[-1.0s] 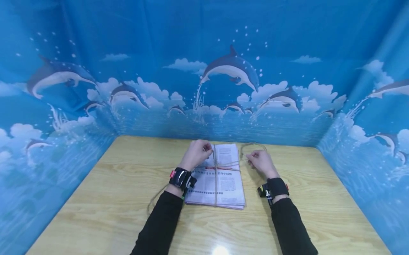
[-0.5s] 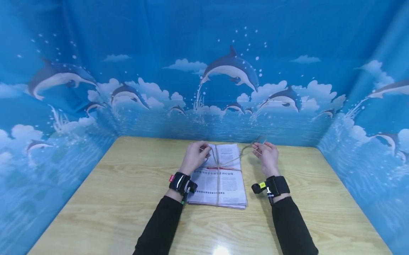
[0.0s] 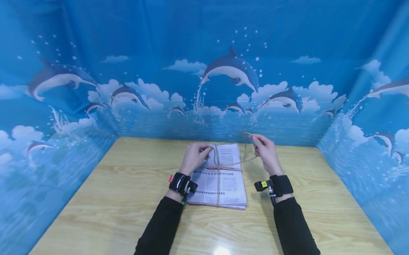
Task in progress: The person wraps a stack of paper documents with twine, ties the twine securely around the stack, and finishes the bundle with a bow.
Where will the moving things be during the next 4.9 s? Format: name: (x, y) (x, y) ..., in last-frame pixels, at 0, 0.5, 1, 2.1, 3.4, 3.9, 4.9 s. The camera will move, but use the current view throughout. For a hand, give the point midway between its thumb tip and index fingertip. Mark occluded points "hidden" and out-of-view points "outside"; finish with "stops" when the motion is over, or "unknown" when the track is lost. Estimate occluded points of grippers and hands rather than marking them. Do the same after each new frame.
brown twine: (219, 166) (220, 166) (220, 164) (219, 163) (218, 164) (215, 164) (210, 165)
left hand: (212, 148) (213, 150) (213, 151) (214, 153) (212, 158) (199, 166) (189, 140)
right hand: (250, 136) (238, 142) (232, 163) (216, 140) (214, 148) stops

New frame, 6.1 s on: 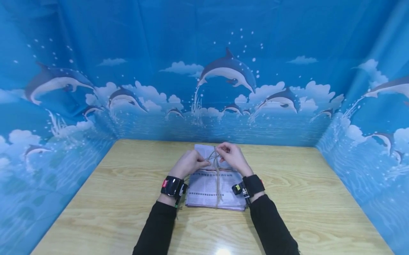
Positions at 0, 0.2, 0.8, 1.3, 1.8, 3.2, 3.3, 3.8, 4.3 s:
left hand: (205, 166) (206, 168) (209, 168) (211, 154) (210, 160) stops
right hand: (215, 149) (215, 149) (214, 150) (213, 153) (215, 182) (225, 177) (228, 176) (216, 179) (222, 179)

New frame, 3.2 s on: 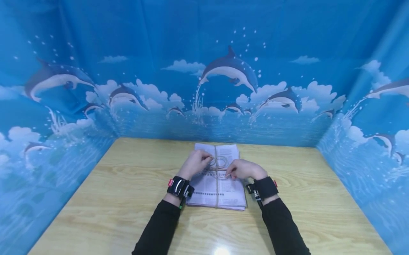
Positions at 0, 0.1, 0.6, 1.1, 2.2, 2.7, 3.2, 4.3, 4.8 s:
right hand: (226, 177) (228, 176) (216, 178) (223, 179) (216, 172) (217, 167) (216, 174) (217, 165) (215, 160)

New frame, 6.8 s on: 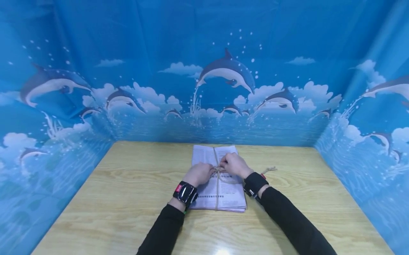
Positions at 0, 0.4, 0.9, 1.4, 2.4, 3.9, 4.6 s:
left hand: (213, 172) (214, 173) (214, 174) (213, 175) (215, 177) (203, 170) (186, 156)
right hand: (218, 167) (218, 166) (220, 168) (221, 168) (226, 163) (235, 165) (257, 153)

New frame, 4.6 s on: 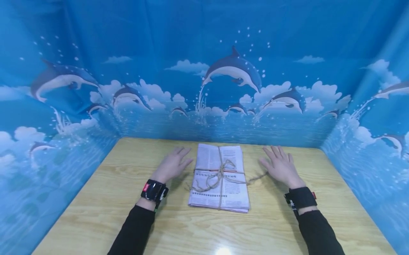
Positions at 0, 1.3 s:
left hand: (190, 154) (177, 151)

